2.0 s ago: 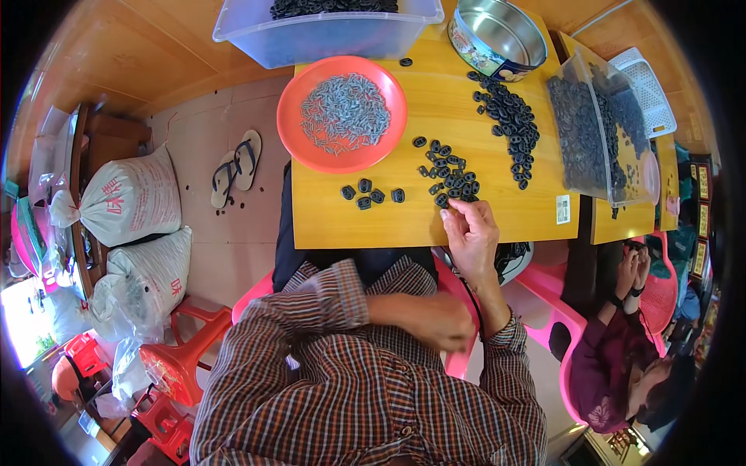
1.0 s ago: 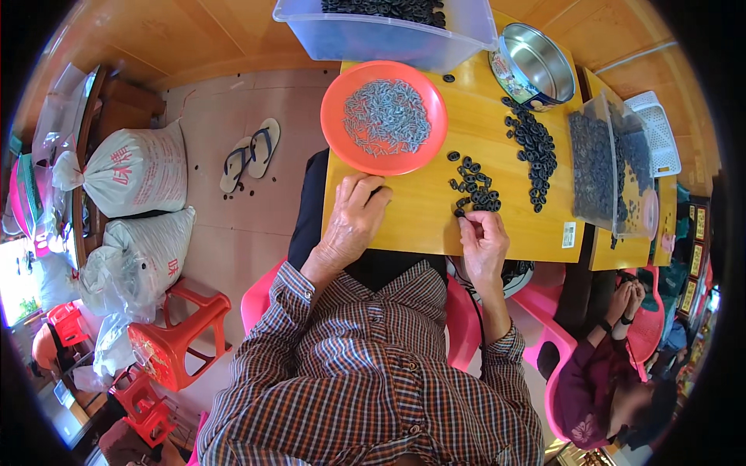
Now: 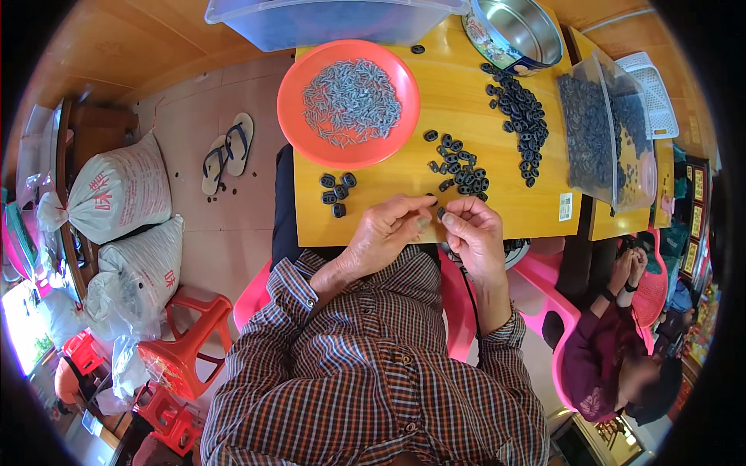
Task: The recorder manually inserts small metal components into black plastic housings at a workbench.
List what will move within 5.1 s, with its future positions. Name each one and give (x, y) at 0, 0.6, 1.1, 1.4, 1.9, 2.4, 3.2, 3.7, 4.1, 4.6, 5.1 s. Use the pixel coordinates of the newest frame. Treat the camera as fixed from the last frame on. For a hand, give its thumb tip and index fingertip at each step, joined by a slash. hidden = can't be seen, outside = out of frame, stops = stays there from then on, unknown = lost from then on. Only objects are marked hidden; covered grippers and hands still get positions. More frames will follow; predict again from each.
left hand: (421, 219)/(430, 205) (427, 224)/(429, 220) (428, 222)/(430, 221) (428, 221)/(430, 221) (382, 162)/(370, 136) (385, 161)/(380, 140) (383, 157)/(380, 152) (402, 173)/(399, 165) (408, 183)/(412, 175) (404, 189)/(408, 173) (386, 188)/(386, 180)
right hand: (450, 215)/(451, 208) (442, 226)/(437, 224) (442, 224)/(439, 225) (440, 226)/(438, 226) (443, 219)/(441, 222) (442, 215)/(441, 217) (441, 215)/(439, 216) (441, 214)/(439, 215) (447, 209)/(443, 214) stops

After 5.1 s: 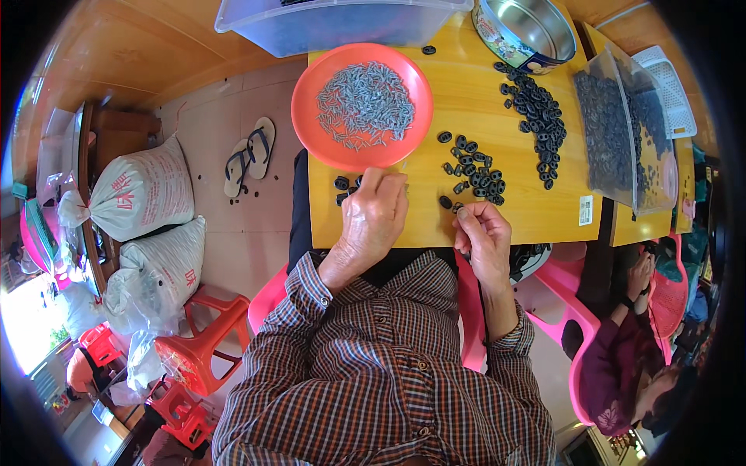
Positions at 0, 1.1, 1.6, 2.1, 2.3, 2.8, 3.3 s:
black plastic housing: (457, 207) (458, 209) (453, 215) (453, 217) stops
left hand: (401, 190)/(400, 182) (428, 212)/(429, 203) (438, 216)/(442, 198) unknown

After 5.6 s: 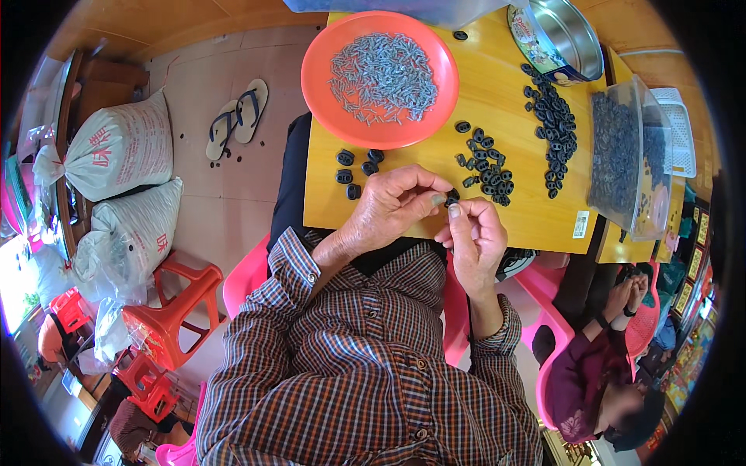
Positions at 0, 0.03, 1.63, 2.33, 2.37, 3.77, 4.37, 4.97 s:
black plastic housing: (451, 200) (451, 200) (450, 200) (481, 202) (482, 204) (469, 206) (464, 199) (464, 199)
left hand: (438, 199)/(445, 189) (438, 199)/(444, 189) (436, 197)/(438, 199) (430, 190)/(435, 186) (431, 191)/(435, 185) (437, 185)/(448, 176) (441, 200)/(452, 174) (443, 200)/(455, 178)
right hand: (456, 210)/(454, 211) (456, 210)/(454, 212) (455, 206)/(454, 211) (484, 209)/(479, 213) (486, 209)/(480, 215) (475, 212)/(470, 218) (471, 203)/(464, 215) (466, 208)/(466, 214)

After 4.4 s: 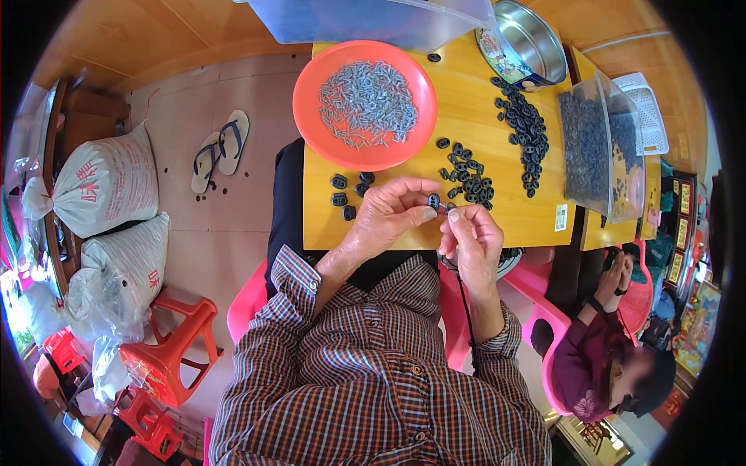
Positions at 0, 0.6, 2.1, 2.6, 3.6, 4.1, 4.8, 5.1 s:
left hand: (430, 212)/(437, 187) (431, 212)/(440, 191) (431, 217)/(442, 195) (432, 219)/(445, 199) (431, 222)/(443, 204) (431, 226)/(443, 205) (371, 206)/(368, 190) (366, 203)/(361, 184)
right hand: (457, 212)/(452, 223) (453, 216)/(453, 222) (450, 213)/(449, 223) (451, 216)/(451, 223) (449, 217)/(450, 222) (451, 215)/(445, 222) (434, 215)/(430, 215) (412, 167)/(397, 172)

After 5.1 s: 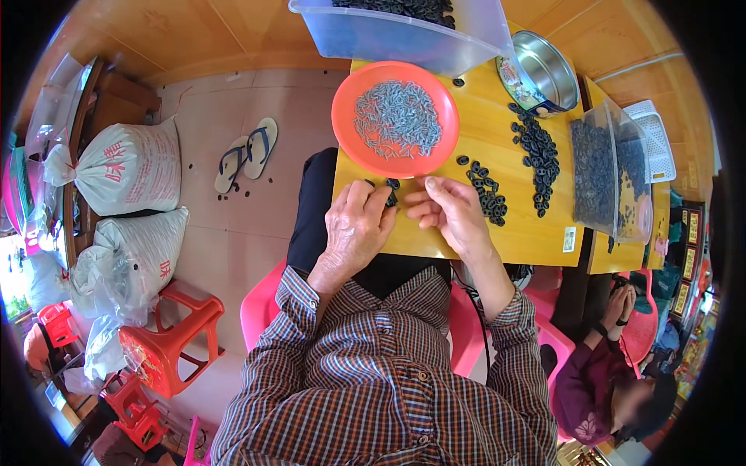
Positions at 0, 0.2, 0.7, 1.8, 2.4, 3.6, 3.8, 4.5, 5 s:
left hand: (389, 210)/(386, 191) (388, 209)/(386, 190) (381, 188)/(378, 171) (399, 198)/(400, 170) (394, 197)/(398, 174) (434, 246)/(440, 238) (435, 248)/(437, 242) (434, 238)/(434, 235) (435, 227)/(436, 225)
right hand: (434, 178)/(419, 184) (427, 167)/(413, 174) (446, 156)/(434, 162) (443, 182)/(442, 174) (428, 220)/(428, 210) (450, 241)/(450, 236) (462, 242)/(464, 239) (487, 229)/(492, 227) (484, 229)/(484, 224)

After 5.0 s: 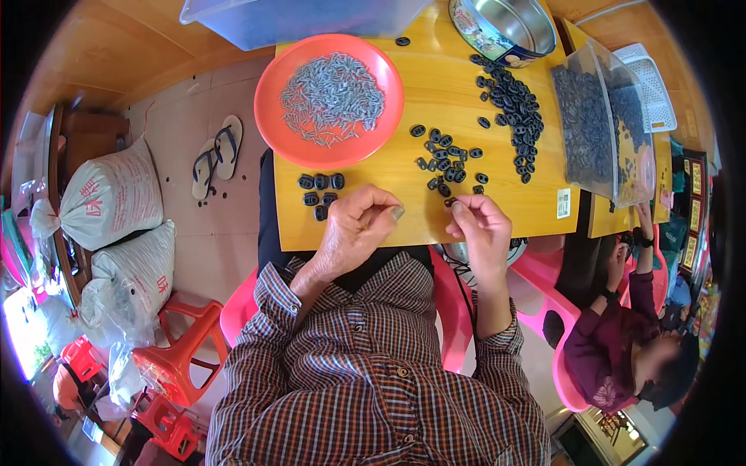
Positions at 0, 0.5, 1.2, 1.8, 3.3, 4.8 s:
black plastic housing: (450, 202) (430, 208) (418, 215) stops
left hand: (395, 214)/(395, 210) (408, 214)/(414, 210) stops
right hand: (456, 206)/(457, 200) (443, 207)/(436, 207) (428, 216)/(424, 213) (424, 218)/(422, 204) (423, 222)/(422, 208) (425, 218)/(423, 217)

